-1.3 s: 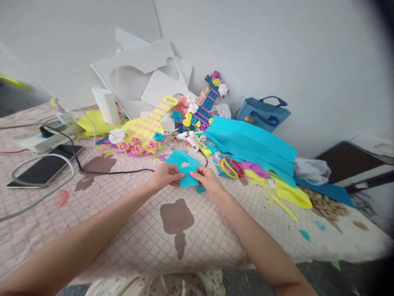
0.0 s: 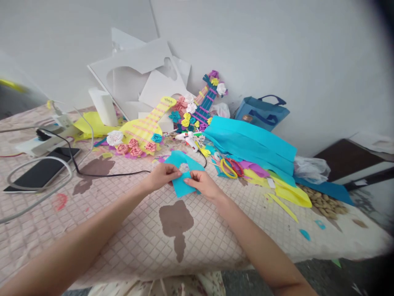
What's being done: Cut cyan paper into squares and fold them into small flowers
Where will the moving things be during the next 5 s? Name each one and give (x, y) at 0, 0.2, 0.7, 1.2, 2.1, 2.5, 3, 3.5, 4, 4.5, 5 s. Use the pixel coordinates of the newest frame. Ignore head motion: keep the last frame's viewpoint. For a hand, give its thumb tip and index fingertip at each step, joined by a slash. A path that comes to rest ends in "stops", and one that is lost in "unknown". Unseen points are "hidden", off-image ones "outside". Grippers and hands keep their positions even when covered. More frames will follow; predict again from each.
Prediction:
small cyan paper square: (183, 185) (181, 191) (177, 183) (176, 185) (184, 170) (185, 167) (183, 173) (182, 171) (181, 171) (181, 167) (179, 165)
left hand: (185, 174)/(178, 179) (187, 178)/(184, 178) (182, 168)/(179, 169) (184, 175)/(178, 177) (180, 163)/(177, 170) (186, 172)/(181, 174) (185, 170)/(182, 175) (184, 170)/(179, 174) (178, 162)/(177, 167) (182, 168)/(181, 169) (180, 165)/(179, 166)
right hand: (184, 180)/(192, 184) (181, 184)/(190, 186) (183, 178)/(187, 184) (183, 178)/(185, 182) (192, 169)/(194, 173) (192, 168)/(193, 172) (191, 169)/(193, 176) (187, 174)/(193, 177) (186, 174)/(192, 177) (211, 162)/(214, 163) (225, 166)/(232, 167)

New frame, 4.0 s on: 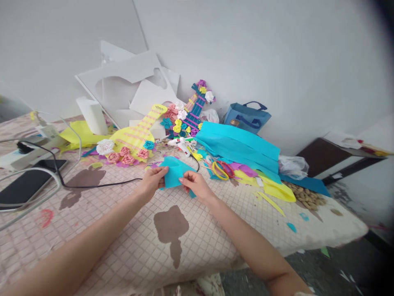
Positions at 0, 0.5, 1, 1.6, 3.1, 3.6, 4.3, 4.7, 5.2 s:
small cyan paper square: (174, 177) (174, 173) (172, 171) (174, 175) (209, 152) (182, 162) (179, 181) (175, 174) (160, 163)
scissors with red and yellow handles: (219, 169) (218, 168) (218, 168) (207, 162) (249, 154) (226, 155) (198, 168) (192, 173) (184, 185)
left hand: (171, 168)/(170, 173) (175, 173)/(175, 174) (173, 171)/(172, 172) (175, 174)/(175, 175) (210, 153)/(208, 154) (183, 161)/(182, 162) (180, 178)/(178, 178) (178, 173)/(178, 173) (161, 161)/(162, 160)
right hand: (179, 179)/(185, 182) (203, 166)/(206, 166) (217, 169)/(223, 170) (193, 168)/(197, 169) (243, 148)/(236, 152) (216, 154)/(214, 160) (186, 175)/(189, 171) (180, 183)/(184, 179) (188, 184)/(171, 195)

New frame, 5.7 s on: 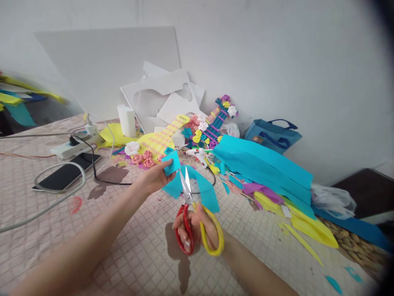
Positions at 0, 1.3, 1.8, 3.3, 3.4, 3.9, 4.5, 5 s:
small cyan paper square: (171, 163) (182, 165) (181, 166) (180, 167) (182, 169) (183, 171) (184, 174) (184, 174)
scissors with red and yellow handles: (191, 209) (198, 202) (198, 202) (199, 202) stops
left hand: (173, 162)/(171, 161) (185, 172)/(182, 168) (183, 166)/(181, 166) (184, 170)/(183, 167) (185, 172)/(185, 169) (186, 173)/(186, 171) (187, 176)/(188, 174) (187, 176)/(187, 173)
right hand: (201, 203)/(178, 231) (207, 197)/(183, 220) (206, 197)/(184, 218) (210, 195)/(188, 221) (210, 195)/(188, 220) (210, 195)/(192, 219) (211, 192)/(190, 217) (212, 194)/(193, 216)

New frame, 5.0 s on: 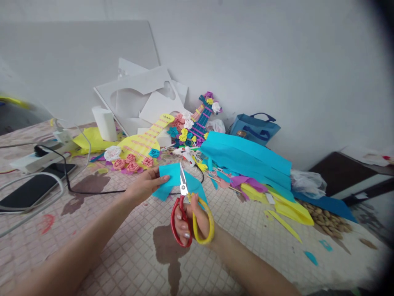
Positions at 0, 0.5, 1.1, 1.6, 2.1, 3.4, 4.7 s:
small cyan paper square: (170, 175) (172, 177) (171, 177) (185, 181) (210, 175) stops
cyan paper strip: (163, 192) (163, 192) (163, 192) (163, 192) (163, 192) hidden (171, 190)
scissors with red and yellow handles: (187, 200) (189, 199) (189, 199) (216, 179) (248, 167) (210, 190) (211, 190)
left hand: (171, 178)/(173, 174) (172, 181)/(173, 176) (171, 179)/(173, 175) (189, 182)/(189, 182) (212, 170)/(205, 170) unknown
right hand: (198, 192)/(181, 217) (198, 191)/(179, 216) (198, 191)/(182, 216) (224, 182)/(204, 195) (259, 163)/(234, 174) (210, 192)/(214, 182) (182, 183)/(181, 185)

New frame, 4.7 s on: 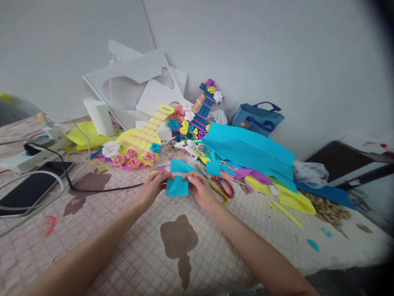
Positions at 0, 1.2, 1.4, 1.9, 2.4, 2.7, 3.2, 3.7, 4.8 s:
cyan paper strip: (177, 187) (173, 196) (171, 194) (178, 186) (178, 188) (179, 188) (179, 185) (180, 191) (181, 194)
left hand: (171, 175)/(172, 178) (179, 183)/(174, 188) (178, 182)/(173, 187) (179, 183)/(174, 188) (178, 185)/(171, 190) (177, 186)/(171, 189) (175, 183)/(170, 186) (178, 189)/(172, 192) (178, 180)/(173, 188)
right hand: (187, 179)/(186, 181) (179, 186)/(183, 190) (182, 183)/(185, 188) (184, 181)/(187, 185) (183, 182)/(187, 186) (183, 182)/(187, 185) (184, 181)/(187, 184) stops

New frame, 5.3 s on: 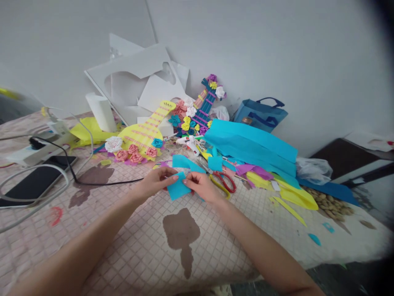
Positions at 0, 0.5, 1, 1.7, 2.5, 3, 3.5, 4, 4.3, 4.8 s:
cyan paper strip: (178, 187) (171, 192) (173, 192) (176, 172) (181, 167) (188, 177) (188, 176) (189, 181) stops
scissors with red and yellow handles: (219, 178) (219, 178) (219, 178) (215, 180) (220, 172) (212, 168) stops
left hand: (180, 178)/(177, 178) (178, 176)/(171, 181) (179, 175)/(174, 182) (177, 176)/(175, 175) (183, 170)/(182, 170) (190, 179)/(186, 179) (187, 172)/(180, 176) (189, 176)/(181, 181) stops
right hand: (182, 180)/(188, 186) (177, 187)/(183, 191) (177, 188)/(184, 192) (206, 168)/(211, 170) (220, 175)/(221, 174) (195, 177)/(202, 177) (197, 175)/(202, 175) stops

